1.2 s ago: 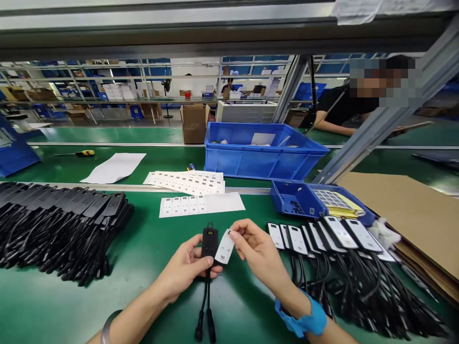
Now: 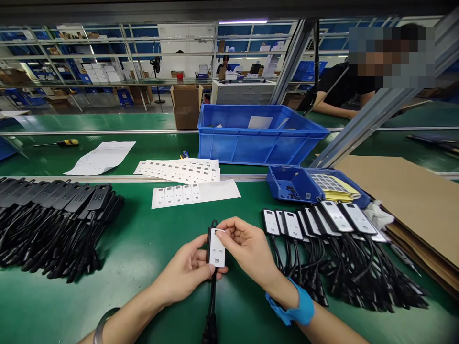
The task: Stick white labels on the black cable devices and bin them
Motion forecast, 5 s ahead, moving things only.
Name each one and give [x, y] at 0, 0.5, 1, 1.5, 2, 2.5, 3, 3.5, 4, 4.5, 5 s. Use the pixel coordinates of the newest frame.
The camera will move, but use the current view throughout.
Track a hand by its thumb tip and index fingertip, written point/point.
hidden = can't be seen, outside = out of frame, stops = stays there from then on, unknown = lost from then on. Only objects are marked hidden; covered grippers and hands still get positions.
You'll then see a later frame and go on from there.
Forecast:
black cable device: [214, 247] [214, 248] [206, 241] [211, 239] [278, 229] stops
black cable device: [100, 198] [100, 198] [100, 198] [100, 198] [100, 198] [100, 198] [100, 198] [99, 198] [183, 225] [214, 244] [215, 249]
white label: [217, 247] [214, 248] [207, 241] [211, 240] [278, 233] [277, 226] stops
white label: [196, 193] [196, 193] [196, 193] [196, 193] [196, 193] [196, 193] [197, 192] [219, 209] [225, 231] [219, 244] [218, 249]
left hand: [226, 267]/[223, 238] [218, 251]/[222, 239] [209, 236]/[210, 227] [201, 230]/[205, 218] [182, 221]/[178, 206] [181, 222]/[178, 207] [183, 223]/[178, 208] [101, 205]/[85, 202] [197, 231]/[190, 229] [223, 269]/[217, 239] [225, 263]/[220, 242]
right hand: [216, 231]/[217, 233] [215, 232]/[214, 217] [208, 245]/[206, 214] [205, 254]/[205, 210] [254, 219]/[251, 202] [194, 193]/[197, 186] [203, 184]/[202, 186] [234, 209]/[233, 212] [240, 219]/[237, 221] [221, 227]/[224, 232] [218, 232]/[221, 235]

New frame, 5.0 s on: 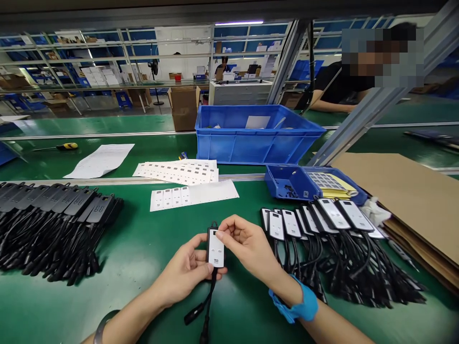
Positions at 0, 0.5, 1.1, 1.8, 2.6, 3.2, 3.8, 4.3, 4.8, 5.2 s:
black cable device: [214, 248] [215, 249] [213, 246] [206, 240] [299, 225] stops
black cable device: [100, 209] [100, 209] [100, 209] [100, 209] [100, 209] [100, 209] [100, 210] [173, 219] [202, 238] [215, 247]
white label: [216, 248] [217, 249] [213, 246] [206, 240] [299, 225] stops
white label: [185, 196] [185, 196] [185, 196] [185, 196] [185, 196] [187, 192] [214, 217] [215, 226] [220, 242] [217, 247]
left hand: [223, 263]/[219, 242] [224, 265]/[220, 243] [213, 248]/[215, 239] [208, 239]/[206, 227] [176, 224]/[172, 210] [169, 221]/[164, 209] [96, 218]/[89, 213] [176, 226]/[172, 221] [214, 247]/[205, 236] [222, 271]/[216, 237]
right hand: [216, 231]/[219, 235] [217, 230]/[220, 234] [211, 238]/[212, 223] [205, 249]/[205, 214] [203, 200]/[199, 195] [197, 189]/[198, 192] [232, 213]/[231, 215] [233, 219]/[231, 221] [223, 223]/[228, 228] [219, 229]/[222, 233]

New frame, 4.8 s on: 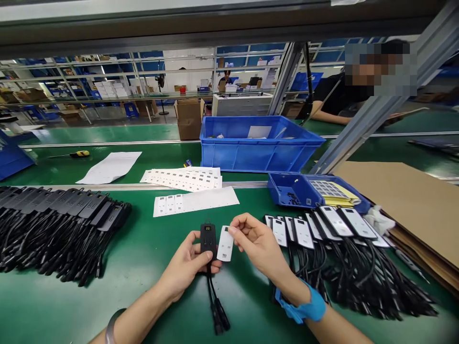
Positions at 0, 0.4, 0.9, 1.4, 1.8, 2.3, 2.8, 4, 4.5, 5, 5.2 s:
black cable device: [208, 242] [220, 250] [221, 252] [221, 253] [221, 252] [211, 246] [218, 239] [303, 233] stops
black cable device: hidden hidden hidden hidden hidden hidden hidden [102, 216] [91, 213] [145, 199] [194, 229]
white label: [225, 244] [223, 249] [223, 252] [223, 252] [222, 252] [212, 246] [219, 239] [303, 233] stops
white label: [179, 204] [179, 204] [179, 204] [179, 204] [179, 204] [179, 204] [179, 204] [176, 213] [214, 228] [224, 227] [228, 233]
white label backing sheet: [196, 202] [196, 202] [196, 202] [196, 202] [196, 202] [196, 202] [196, 202] [203, 212] [199, 203] stops
left hand: [219, 250]/[211, 240] [227, 273]/[221, 242] [229, 266]/[222, 243] [230, 265]/[223, 242] [228, 265]/[222, 244] [213, 244]/[206, 231] [198, 228]/[203, 222] [170, 232]/[178, 218] [88, 212]/[71, 216] [141, 202]/[139, 198] [197, 229]/[195, 230]
right hand: [228, 226]/[233, 233] [224, 232]/[226, 237] [223, 235]/[225, 239] [224, 236]/[226, 240] [222, 235]/[224, 230] [213, 253]/[211, 219] [207, 262]/[213, 220] [184, 201]/[181, 208] [225, 223]/[226, 225] [236, 221]/[234, 221] [237, 220]/[235, 223]

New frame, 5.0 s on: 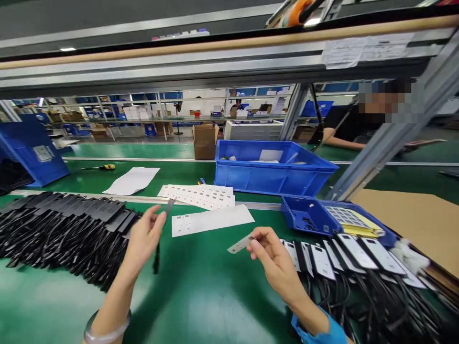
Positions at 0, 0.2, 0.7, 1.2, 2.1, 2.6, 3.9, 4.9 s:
black cable device: [167, 210] [210, 244] [233, 267] [238, 270] [239, 272] [238, 272] [300, 254] [322, 261]
white label: [241, 244] [245, 250] [242, 261] [240, 267] [241, 270] [239, 270] [300, 252] [322, 261]
left hand: [168, 212]/[163, 209] [216, 242]/[212, 245] [244, 284]/[236, 263] [246, 285]/[239, 263] [249, 281]/[240, 265] [245, 276]/[238, 267] [214, 255]/[212, 236] [178, 239]/[183, 238]
right hand: [253, 239]/[251, 239] [254, 238]/[252, 242] [243, 247]/[241, 250] [238, 253]/[237, 251] [239, 256]/[243, 254] [237, 257]/[241, 247] [295, 264]/[291, 237] [187, 222]/[189, 219]

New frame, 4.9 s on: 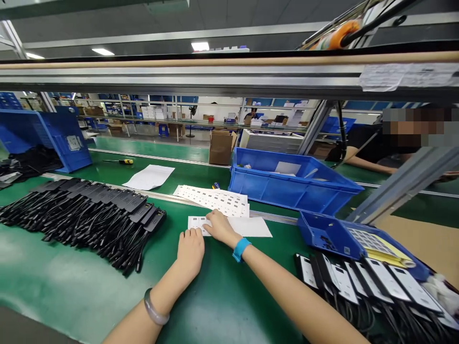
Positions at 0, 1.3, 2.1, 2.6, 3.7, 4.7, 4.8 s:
black cable device: [148, 216] [204, 214] [243, 265] [251, 275] [253, 279] [248, 254] [262, 247]
white label: [203, 226] hidden [256, 267] [254, 275] [253, 279] [248, 254] [263, 248]
left hand: [194, 238]/[198, 238] [197, 216]/[198, 216] [263, 279]/[252, 262] [268, 297]/[262, 271] [263, 276]/[262, 270] [243, 252]/[240, 243] [243, 255]/[238, 240]

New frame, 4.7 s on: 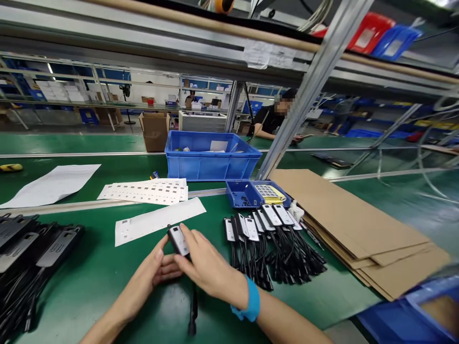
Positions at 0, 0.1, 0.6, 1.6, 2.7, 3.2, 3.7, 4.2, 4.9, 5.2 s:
black cable device: [179, 241] [191, 229] hidden hidden hidden hidden hidden hidden hidden hidden
black cable device: [59, 247] [59, 247] [59, 247] [59, 247] [182, 262] [186, 266] [187, 266] [184, 264] [177, 260] [167, 250]
white label: [179, 241] [192, 229] hidden hidden hidden hidden hidden hidden hidden hidden
white label: [124, 231] [124, 231] [124, 231] [128, 230] [185, 260] [186, 264] [187, 264] [183, 262] [176, 259] [166, 250]
left hand: [165, 246]/[172, 233] [166, 249]/[169, 231] [173, 254]/[166, 233] [129, 239]/[135, 224] [187, 278]/[183, 248] [188, 277]/[185, 251] [189, 274]/[185, 250] [178, 261]/[186, 251] [176, 252]/[177, 246] [174, 249]/[170, 245]
right hand: [179, 254]/[179, 224] [192, 242]/[190, 219] [216, 220]/[213, 211] [140, 223]/[141, 229] [187, 241]/[190, 246] [187, 246]/[190, 250] [188, 246]/[191, 251] [178, 265]/[180, 236] [181, 259]/[175, 240] [195, 230]/[191, 217]

